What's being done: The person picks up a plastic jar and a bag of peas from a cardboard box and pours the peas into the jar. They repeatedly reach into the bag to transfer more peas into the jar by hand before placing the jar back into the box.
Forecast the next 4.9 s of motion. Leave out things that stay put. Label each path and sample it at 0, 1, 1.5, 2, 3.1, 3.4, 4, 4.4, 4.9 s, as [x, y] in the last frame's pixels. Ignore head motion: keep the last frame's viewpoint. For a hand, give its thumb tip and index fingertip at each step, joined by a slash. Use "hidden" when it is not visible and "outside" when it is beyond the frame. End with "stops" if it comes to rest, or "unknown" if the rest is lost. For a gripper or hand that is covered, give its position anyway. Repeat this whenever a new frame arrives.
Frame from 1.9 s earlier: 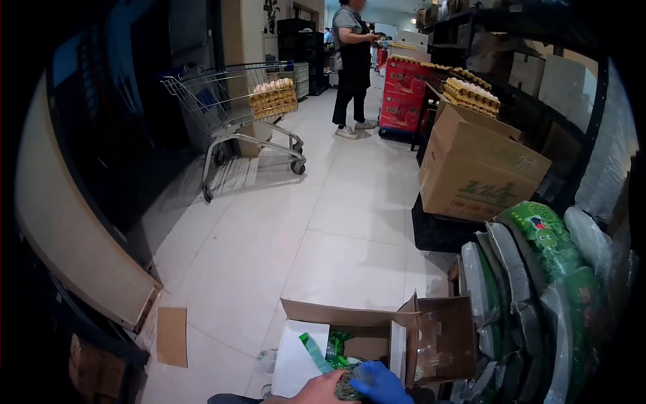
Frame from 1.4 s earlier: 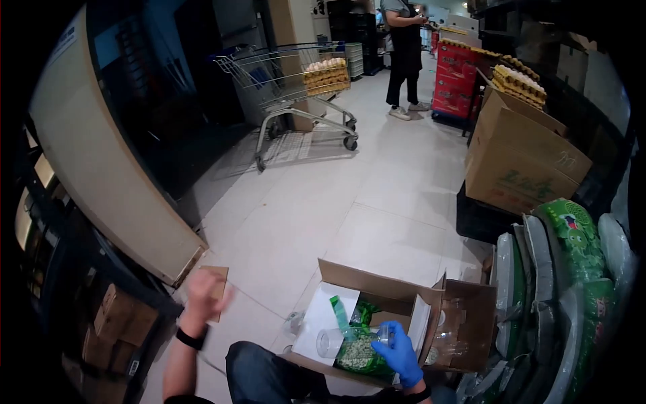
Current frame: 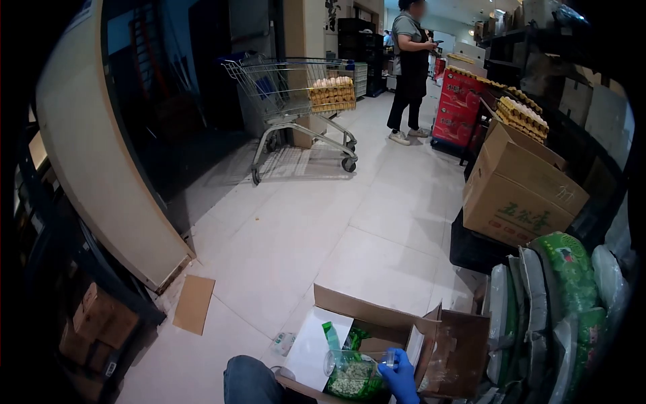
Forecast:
clear plastic jar: [358, 362] [371, 353] [353, 353] [355, 363] [329, 393] [229, 370] outside outside [262, 370]
clear plastic jar lid: [391, 359] hidden hidden hidden outside [335, 355] [322, 351] hidden hidden
left hand: [266, 349]/[264, 342] outside outside outside outside/[329, 383] [223, 393]/[250, 358] outside outside [261, 396]/[279, 347]
right hand: [376, 364]/[388, 350] [383, 344]/[384, 335] [363, 344]/[367, 334] [372, 355]/[381, 338] outside/[357, 379] [336, 338]/[329, 341] [327, 344]/[327, 353] [344, 347]/[348, 354] [338, 374]/[347, 364]

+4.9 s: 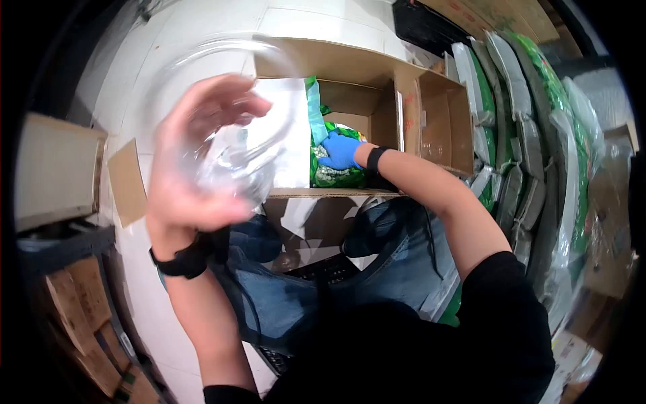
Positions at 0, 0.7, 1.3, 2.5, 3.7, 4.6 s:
clear plastic jar: [227, 136] [310, 98] [338, 123] [346, 151] [344, 149] [348, 137]
left hand: [255, 211]/[246, 71] [325, 133]/[295, 82] [344, 155]/[328, 106] [340, 176]/[331, 133] [347, 172]/[330, 130] [357, 158]/[340, 125]
right hand: [319, 159]/[323, 144] [329, 149]/[334, 150] [333, 138]/[331, 140] [353, 121]/[359, 133] [349, 129]/[358, 141] [357, 90]/[352, 101]

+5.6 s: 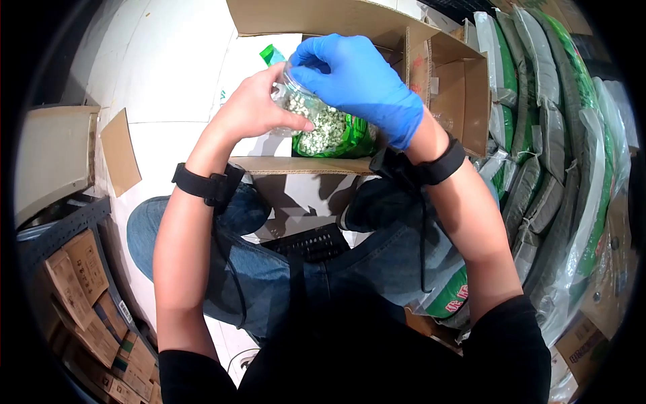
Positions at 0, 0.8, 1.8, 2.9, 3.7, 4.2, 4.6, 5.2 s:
clear plastic jar: [300, 93] [240, 57] [290, 62] [330, 95] [289, 69] [182, 72] [189, 64] [187, 35]
left hand: [309, 124]/[304, 70] [259, 96]/[238, 41] [303, 100]/[281, 45] [336, 132]/[322, 79] [296, 105]/[276, 51] [216, 102]/[182, 49] [212, 85]/[187, 41] [209, 52]/[186, 17]
right hand: [298, 68]/[297, 59] [304, 125]/[315, 116] [321, 99]/[333, 111] [338, 12]/[330, 24] outside [335, 64]/[343, 65] [463, 103]/[465, 101] outside/[452, 16]

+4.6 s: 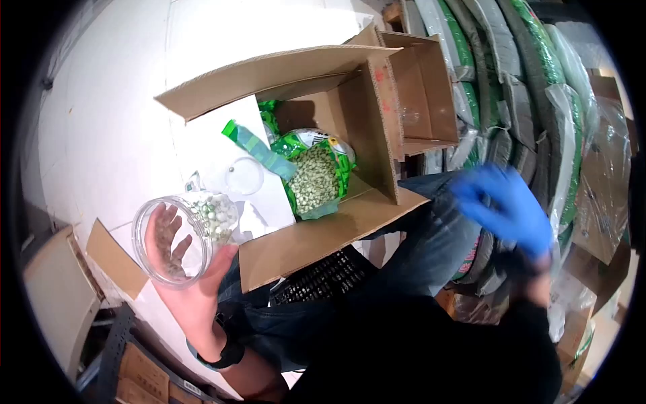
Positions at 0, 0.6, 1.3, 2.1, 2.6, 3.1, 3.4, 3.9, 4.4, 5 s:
clear plastic jar: [187, 232] [165, 212] [184, 226] [195, 253] [195, 248] [192, 236] [189, 248] [207, 282] [214, 290] [245, 287]
left hand: [228, 245]/[160, 203] [210, 226]/[143, 183] [222, 232]/[143, 204] [172, 253]/[157, 230] [205, 253]/[155, 228] [233, 238]/[153, 204] [238, 253]/[161, 223] [249, 290]/[180, 267] [252, 297]/[183, 277] [277, 301]/[208, 278]
right hand: [463, 204]/[462, 194] [500, 289]/[487, 275] [317, 122]/[312, 115] [281, 115]/[280, 117] [278, 118]/[276, 120] [283, 115]/[282, 111] [334, 183]/[327, 181] outside outside [296, 179]/[284, 163]

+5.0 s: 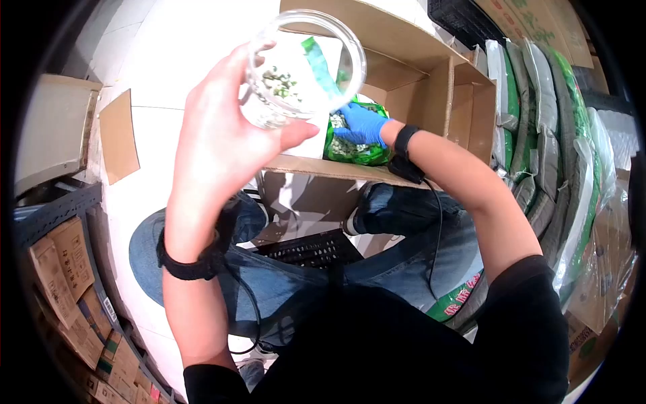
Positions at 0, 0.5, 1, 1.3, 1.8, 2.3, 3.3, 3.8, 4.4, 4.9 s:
clear plastic jar: [296, 75] [315, 77] [355, 86] [361, 90] [412, 113] [407, 108] [395, 113] [260, 59] [235, 63] [250, 59]
left hand: [306, 124]/[275, 41] [321, 121]/[294, 52] [358, 126]/[338, 58] [361, 129]/[342, 69] [410, 148]/[387, 91] [399, 141]/[374, 86] [387, 145]/[367, 96] [290, 86]/[243, 41] [258, 93]/[211, 44] [273, 93]/[227, 43]
right hand: [338, 130]/[333, 113] [333, 135]/[336, 130] [350, 118]/[351, 119] [378, 106]/[385, 117] [468, 31]/[447, 55] [440, 47]/[427, 60] [444, 59]/[404, 63] [365, 71]/[359, 58] [291, 83]/[296, 81] [296, 81]/[301, 80]

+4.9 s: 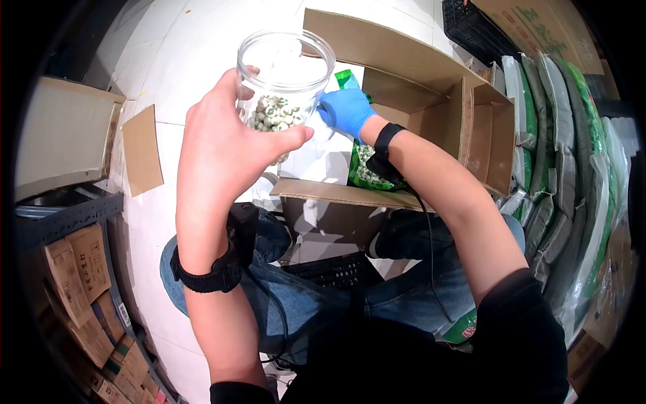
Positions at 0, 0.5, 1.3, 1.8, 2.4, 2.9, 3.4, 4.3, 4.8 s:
clear plastic jar: [281, 93] [307, 96] [348, 103] [295, 69] [296, 68] [323, 75] [337, 82] [346, 98] [358, 131]
clear plastic jar lid: hidden hidden hidden [333, 120] [336, 120] [342, 137] [363, 141] [372, 150] [383, 147]
right hand: [321, 107]/[327, 106] [330, 108]/[335, 108] [428, 63]/[419, 39] [334, 112]/[324, 91] [363, 127]/[362, 117] [348, 119]/[348, 113] [362, 123]/[362, 121] [384, 149]/[386, 148] [394, 144]/[402, 149]

